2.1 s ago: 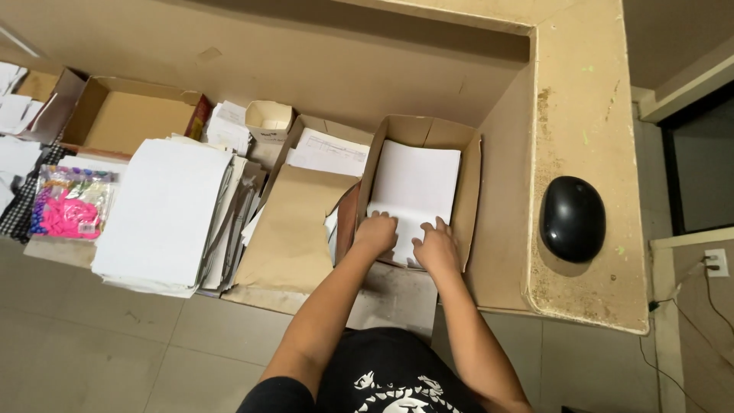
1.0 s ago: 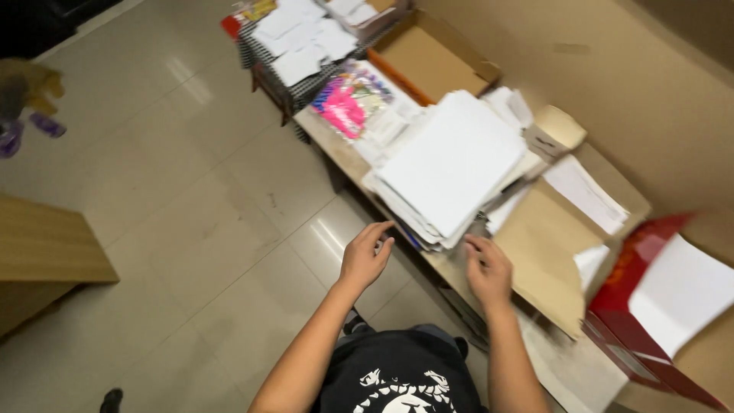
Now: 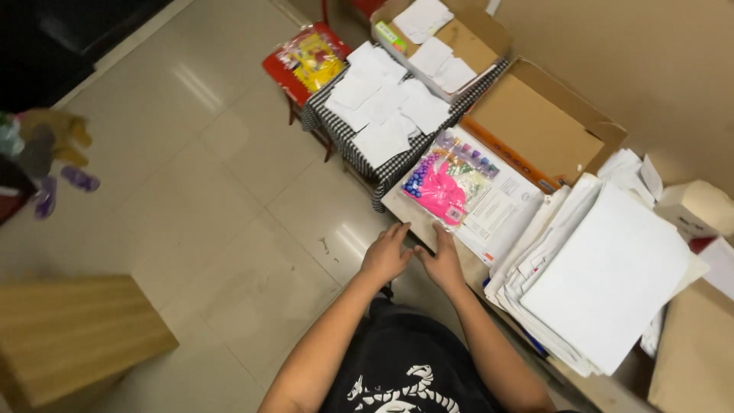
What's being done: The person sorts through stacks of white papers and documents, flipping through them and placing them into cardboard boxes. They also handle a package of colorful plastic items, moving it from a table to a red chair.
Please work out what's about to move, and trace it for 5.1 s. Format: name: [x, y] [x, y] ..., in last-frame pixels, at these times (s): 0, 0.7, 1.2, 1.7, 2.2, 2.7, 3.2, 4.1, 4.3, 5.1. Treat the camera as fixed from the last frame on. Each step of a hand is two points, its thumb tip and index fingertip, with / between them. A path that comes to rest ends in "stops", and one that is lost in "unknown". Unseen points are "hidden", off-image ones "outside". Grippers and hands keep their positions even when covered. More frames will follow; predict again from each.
clear package of pink plastic items: [450, 180] [425, 164] [399, 121] [298, 14] outside [287, 16] [296, 5] [262, 6] stops
left hand: [410, 252]/[407, 222] [383, 178]/[384, 167] [350, 125]/[353, 112] [282, 26]/[282, 20] outside [282, 31]/[280, 23] [286, 20]/[287, 3] [256, 89]/[262, 82] [249, 107]/[255, 100] [241, 71]/[245, 46]
right hand: [416, 245]/[434, 220] [415, 201]/[435, 212] [384, 171]/[388, 168] [306, 54]/[318, 43] outside/[297, 3] [296, 28]/[311, 33] [305, 32]/[317, 31] [266, 74]/[275, 78] [255, 97]/[265, 101] [252, 72]/[265, 72]

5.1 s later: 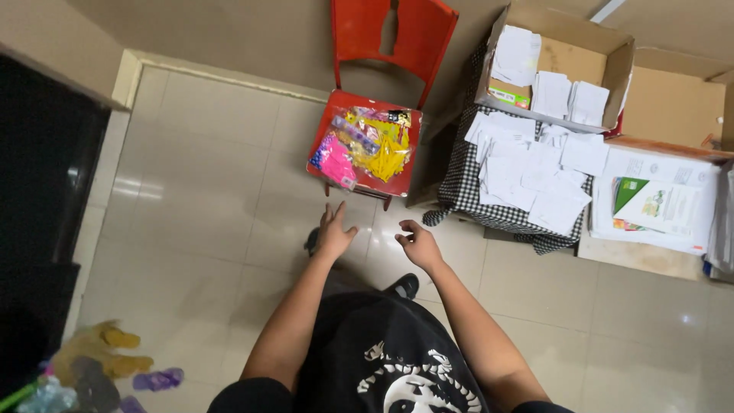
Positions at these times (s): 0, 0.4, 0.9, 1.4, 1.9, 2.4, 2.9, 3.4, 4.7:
clear package of pink plastic items: [343, 153] [343, 153] [341, 153] [343, 134] [353, 133] stops
clear package of yellow plastic items: [380, 142] [380, 142] [379, 148] [379, 138] [389, 131] stops
bunch of white paper slips: [559, 204] [559, 204] [559, 204] [559, 204] [559, 204] [559, 204] [559, 204] [559, 204] [580, 185]
left hand: [358, 229]/[342, 200] [337, 203]/[321, 174] [331, 201]/[334, 177] [338, 178]/[342, 155] [336, 198]/[332, 167] [342, 225]/[343, 191] [436, 247]/[447, 214] [525, 281]/[533, 252] [565, 210]/[560, 195]
right hand: [395, 236]/[400, 224] [366, 209]/[380, 195] [359, 190]/[375, 175] [362, 181]/[372, 161] [365, 201]/[371, 195] [387, 235]/[393, 226] [462, 245]/[479, 230] [556, 282]/[574, 266] [593, 193]/[596, 191]

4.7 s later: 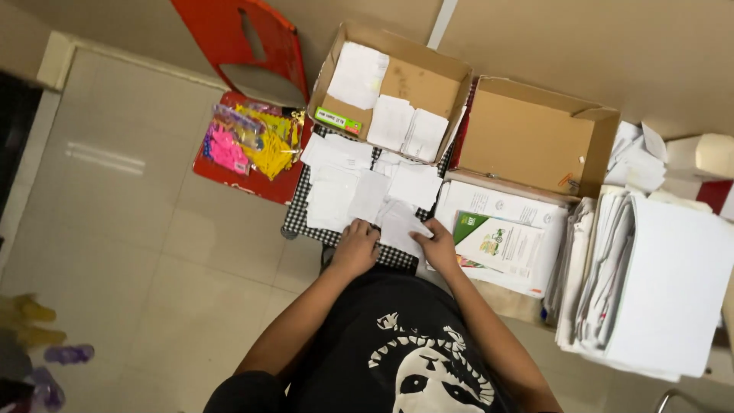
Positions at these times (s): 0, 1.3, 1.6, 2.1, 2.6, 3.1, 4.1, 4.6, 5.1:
bunch of white paper slips: [400, 226] [384, 219] [365, 205] [357, 200] [337, 163] [303, 144] [302, 136] [341, 168] [346, 186]
left hand: [378, 252]/[377, 235] [373, 224]/[381, 219] [340, 199]/[351, 201] [343, 204]/[352, 197] [324, 172]/[328, 165] [297, 147]/[302, 142] [298, 140]/[304, 137] [330, 168]/[339, 169] [337, 190]/[342, 186]
right hand: [410, 236]/[418, 233] [397, 222]/[408, 210] [391, 210]/[396, 220] [364, 209]/[371, 204] [360, 177]/[364, 172] [352, 133]/[354, 124] [371, 154]/[373, 146] [352, 172]/[362, 164] [358, 191]/[363, 190]

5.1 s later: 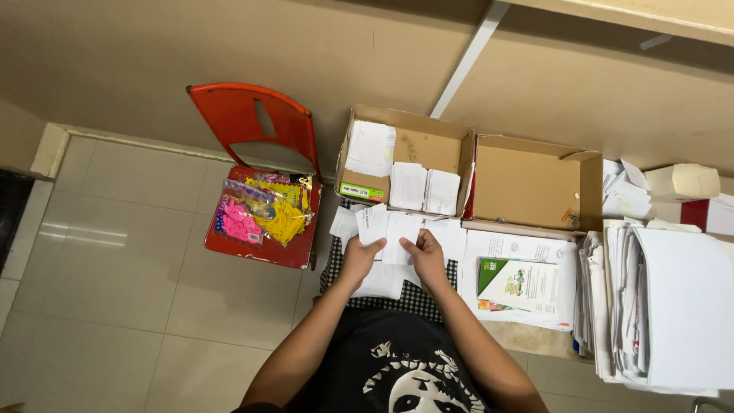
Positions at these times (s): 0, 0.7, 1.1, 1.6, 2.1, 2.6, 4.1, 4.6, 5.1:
bunch of white paper slips: [388, 234] [424, 181] [423, 188] [416, 185] [429, 186] [428, 185] [423, 193] [425, 194] [413, 185]
left hand: [384, 240]/[386, 236] [412, 176]/[408, 162] [403, 179]/[403, 173] [419, 187]/[423, 190] [414, 196]/[411, 188] [415, 190]/[421, 165] [424, 188]/[425, 158] [419, 178]/[428, 161] [423, 221]/[426, 207]
right hand: [403, 240]/[407, 238] [444, 180]/[445, 158] [462, 186]/[458, 171] [436, 176]/[441, 167] [448, 184]/[460, 159] [463, 185]/[460, 162] [443, 188]/[443, 164] [446, 190]/[441, 169] [453, 219]/[449, 203]

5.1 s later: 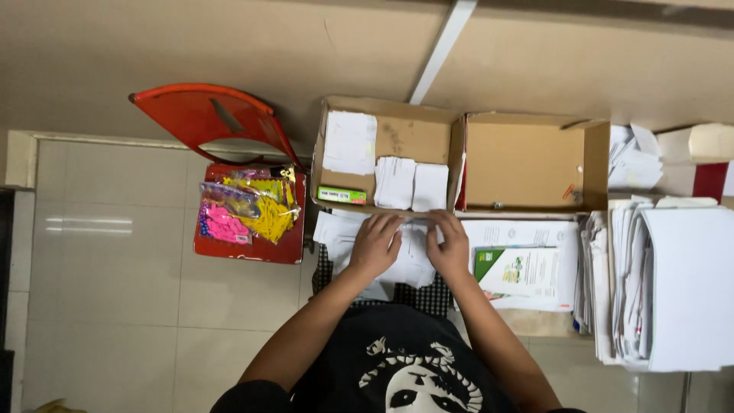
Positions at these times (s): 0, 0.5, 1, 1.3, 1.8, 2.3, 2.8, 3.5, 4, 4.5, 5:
bunch of white paper slips: [420, 239] [426, 253] [441, 258] [427, 259] [411, 276] [403, 272] [371, 267] [372, 274] [406, 285] stops
left hand: [400, 235]/[402, 219] [395, 271]/[391, 246] [398, 271]/[394, 262] [407, 272]/[404, 260] [390, 258]/[395, 255] [373, 246]/[391, 245] [363, 260]/[374, 254] [367, 272]/[373, 259] [389, 266]/[404, 262] [397, 274]/[405, 275] [383, 277]/[385, 266]
right hand: [430, 233]/[424, 216] [421, 265]/[452, 235] [451, 259]/[465, 246] [451, 261]/[458, 252] [430, 265]/[436, 258] [413, 267]/[409, 269] [404, 275]/[408, 270] [446, 250]/[448, 249] [431, 266]/[436, 255] [411, 278]/[423, 265] [439, 269]/[447, 265]

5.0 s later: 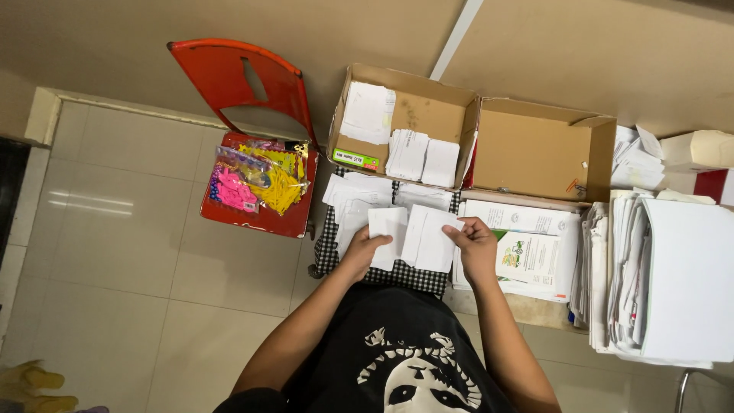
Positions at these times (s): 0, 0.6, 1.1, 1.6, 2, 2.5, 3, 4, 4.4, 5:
bunch of white paper slips: [411, 237] [404, 246] [362, 230] [363, 234] [389, 235] [368, 231] [345, 235] [332, 226] [339, 229] [366, 222]
white paper slip: hidden hidden hidden hidden hidden [406, 246] [409, 242] [379, 227] [400, 230] [407, 217]
left hand: [389, 236]/[391, 229] [399, 240]/[409, 244] [365, 228]/[377, 228] [364, 231]/[371, 229] [378, 216]/[397, 223] [371, 227]/[381, 224] [351, 232]/[360, 230] [338, 225]/[346, 225] [345, 220]/[356, 229] [377, 224]/[379, 218]
right hand: [447, 227]/[454, 225] [417, 234]/[424, 229] [407, 242]/[418, 225] [402, 234]/[410, 230] [426, 225]/[428, 216] [411, 239]/[417, 226] [401, 247]/[407, 235] [394, 229]/[394, 229] [419, 232]/[425, 225] [426, 219]/[425, 215]

